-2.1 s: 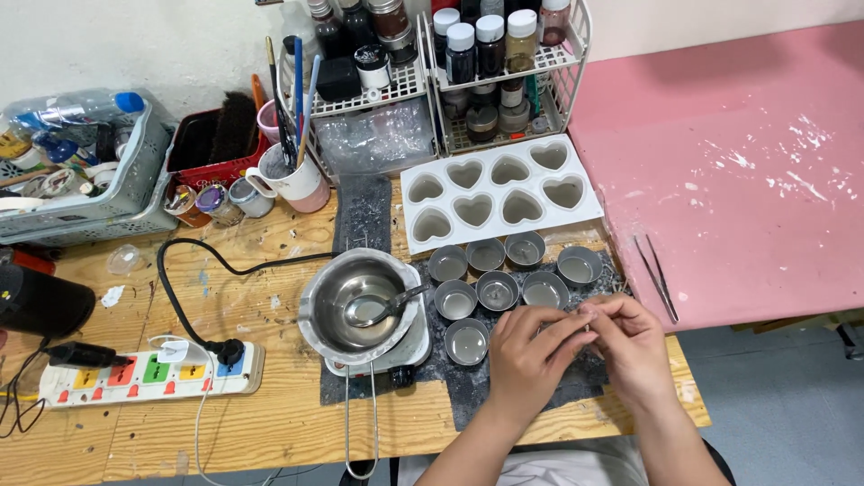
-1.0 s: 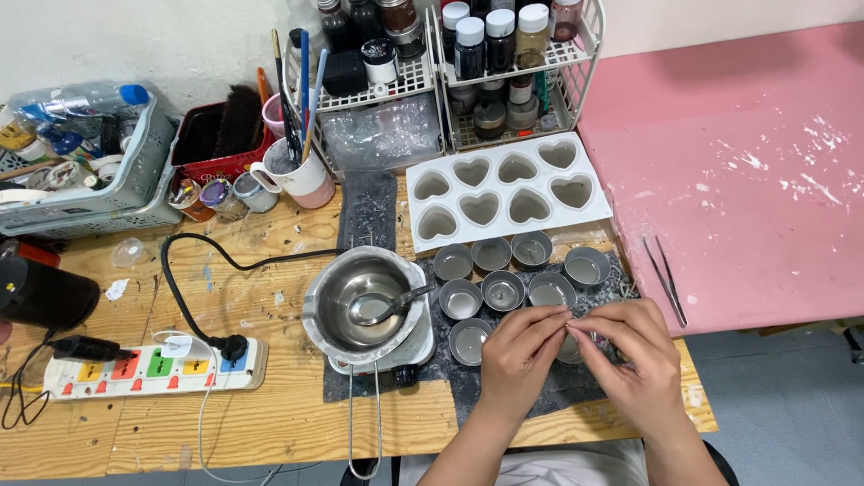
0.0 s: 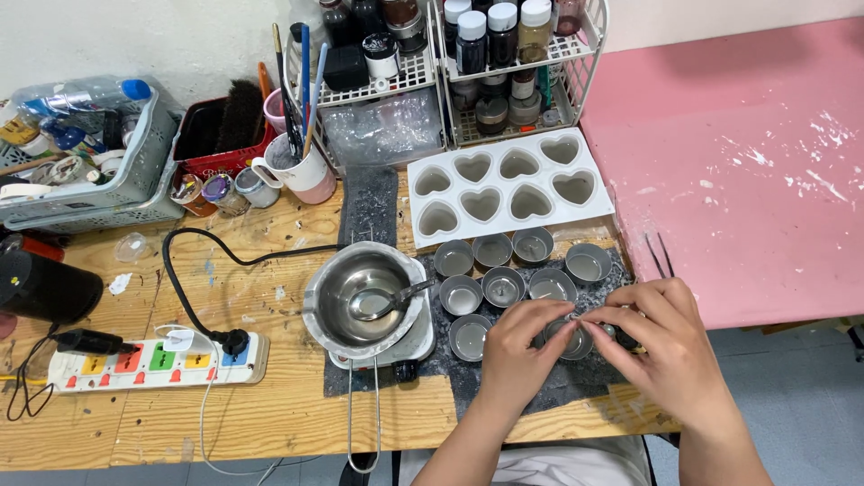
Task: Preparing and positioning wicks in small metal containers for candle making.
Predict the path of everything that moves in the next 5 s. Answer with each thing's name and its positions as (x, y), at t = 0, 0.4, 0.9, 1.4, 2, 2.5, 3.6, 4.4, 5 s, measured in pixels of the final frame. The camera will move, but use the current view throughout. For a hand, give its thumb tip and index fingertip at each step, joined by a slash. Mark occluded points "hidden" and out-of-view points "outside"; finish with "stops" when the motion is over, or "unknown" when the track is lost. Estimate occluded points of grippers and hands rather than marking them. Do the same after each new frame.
short candle wick with metal tab: (572, 317) (573, 316) (558, 287) (545, 288) (544, 288) (544, 288) (545, 287) (553, 292) (553, 292)
left hand: (573, 329)/(570, 305) (572, 328)/(567, 308) (540, 318)/(533, 295) (540, 322)/(538, 307) (542, 324)/(538, 308) (542, 323)/(539, 307) (543, 324)/(539, 308) (545, 325)/(540, 304) (549, 327)/(547, 289)
right hand: (590, 332)/(592, 309) (591, 330)/(591, 312) (570, 296)/(572, 284) (556, 297)/(555, 287) (555, 300)/(555, 288) (555, 298)/(554, 288) (558, 299)/(553, 287) (579, 284)/(573, 268) (606, 339)/(603, 314)

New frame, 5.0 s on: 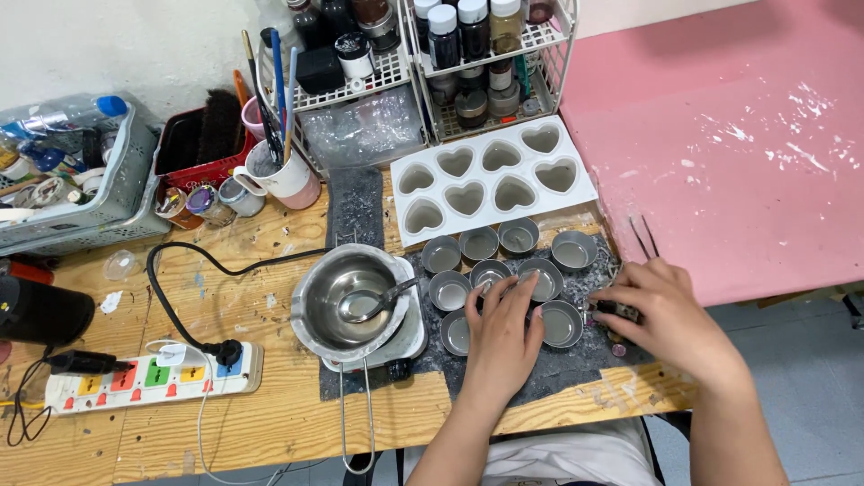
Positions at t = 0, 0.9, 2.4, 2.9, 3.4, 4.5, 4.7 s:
short candle wick with metal tab: hidden hidden hidden hidden (633, 293) (580, 322) (580, 321)
left hand: (539, 314)/(535, 276) (544, 317)/(540, 282) (576, 325)/(575, 298) (577, 325)/(575, 298) (574, 324)/(574, 299) (570, 333)/(569, 316) (573, 335)/(570, 318)
right hand: (597, 323)/(593, 298) (613, 300)/(607, 285) (630, 300)/(629, 285) (630, 321)/(629, 304) (640, 306)/(639, 295) (597, 338)/(595, 319) (593, 337)/(597, 315)

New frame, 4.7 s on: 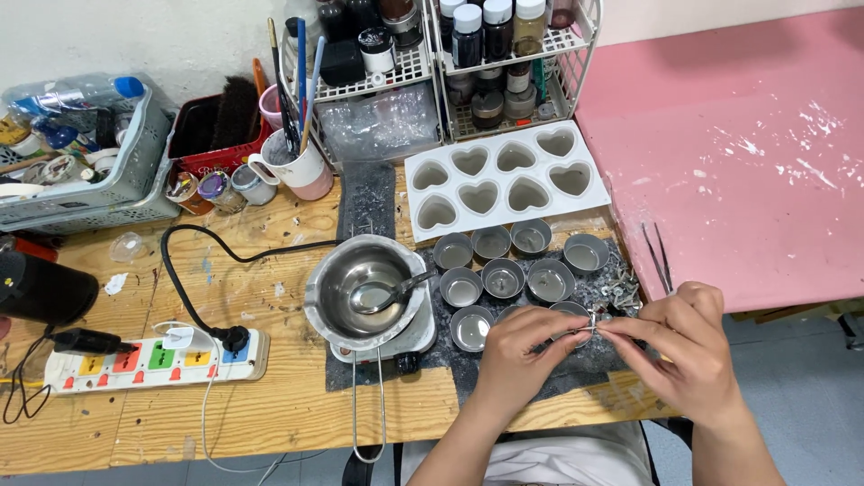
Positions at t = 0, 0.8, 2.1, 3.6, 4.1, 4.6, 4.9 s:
short candle wick with metal tab: (593, 325) (592, 324) (565, 326) stops
left hand: (584, 339)/(582, 322) (587, 341)/(581, 310) (555, 350)/(554, 331) (552, 353)/(561, 327) stops
right hand: (604, 342)/(609, 320) (605, 341)/(603, 321) (575, 334)/(571, 321) (688, 316)/(681, 290) (638, 322)/(642, 308) (636, 328)/(631, 301) (633, 323)/(635, 299)

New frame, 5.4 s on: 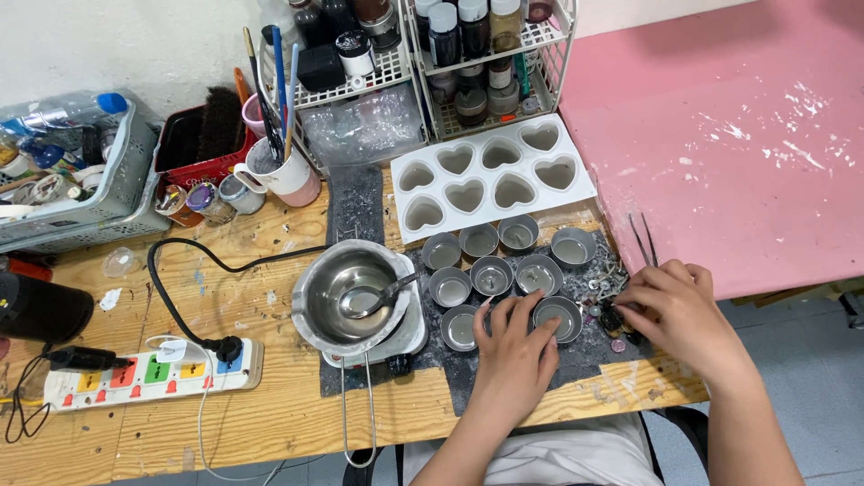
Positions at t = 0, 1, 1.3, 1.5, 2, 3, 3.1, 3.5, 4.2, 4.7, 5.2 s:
short candle wick with metal tab: (610, 300) (582, 320) (576, 327) (573, 319) (570, 312) (565, 307) (566, 309) (569, 314) (598, 253) (586, 253) (582, 252)
left hand: (551, 346)/(555, 324) (575, 330)/(572, 316) (575, 339)/(565, 323) (569, 331)/(565, 314) (566, 326)/(559, 309) (558, 318)/(553, 300) (559, 319)/(556, 299) (562, 327)/(554, 301) (565, 340)/(549, 304) (597, 309)/(588, 268) (600, 306)/(586, 267)
right hand: (621, 321)/(618, 299) (595, 329)/(590, 317) (585, 337)/(588, 324) (584, 331)/(587, 318) (584, 324)/(586, 306) (577, 315)/(579, 301) (579, 316)/(581, 302) (582, 317)/(584, 305) (607, 255)/(609, 244) (591, 258)/(591, 248) (590, 256)/(591, 247)

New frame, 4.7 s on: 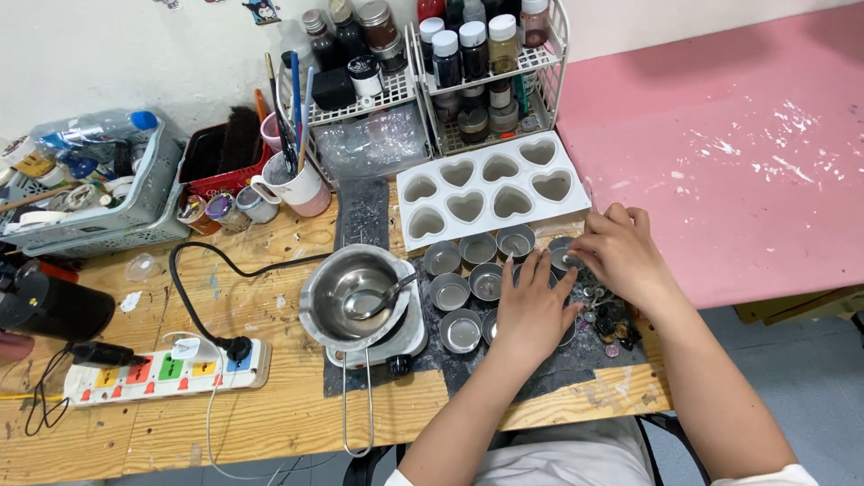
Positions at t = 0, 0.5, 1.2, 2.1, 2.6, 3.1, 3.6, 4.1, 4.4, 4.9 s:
left hand: (581, 308)/(572, 268) (583, 304)/(570, 268) (587, 304)/(573, 267) (587, 304)/(574, 266) (590, 304)/(574, 265) (593, 301)/(568, 259) (562, 295)/(549, 266) (571, 328)/(568, 299) (577, 328)/(574, 298) (603, 303)/(604, 273)
right hand: (575, 259)/(575, 249) (574, 257)/(575, 249) (574, 258)/(571, 250) (577, 255)/(577, 248) (576, 255)/(572, 246) (575, 257)/(573, 247) (625, 245)/(627, 236) (609, 313)/(607, 295) (618, 306)/(619, 293) (632, 303)/(634, 293)

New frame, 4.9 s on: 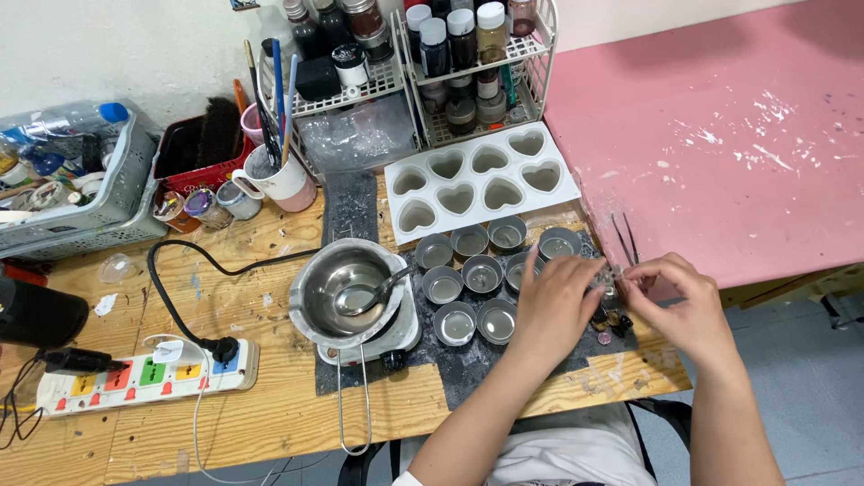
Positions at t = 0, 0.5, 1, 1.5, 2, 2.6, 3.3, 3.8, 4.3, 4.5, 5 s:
short candle wick with metal tab: hidden hidden hidden (600, 290) (560, 322) (540, 305) (535, 315) (531, 321) (517, 316) (482, 322) (457, 326)
left hand: (600, 291)/(600, 261) (576, 296)/(580, 271) (586, 306)/(587, 282) (591, 310)/(597, 277) (552, 334)/(553, 317) (537, 318)/(531, 304) (533, 327)/(527, 311) (530, 335)/(525, 316) (486, 380)/(480, 362) (486, 390)/(473, 355) (484, 390)/(465, 353)
right hand: (627, 290)/(629, 280) (612, 303)/(614, 289) (611, 288)/(617, 275) (610, 296)/(607, 284) (569, 325)/(564, 316) (560, 311)/(561, 299) (553, 324)/(548, 305) (548, 330)/(540, 313) (537, 322)/(527, 307) (497, 326)/(489, 315) (477, 331)/(472, 327)

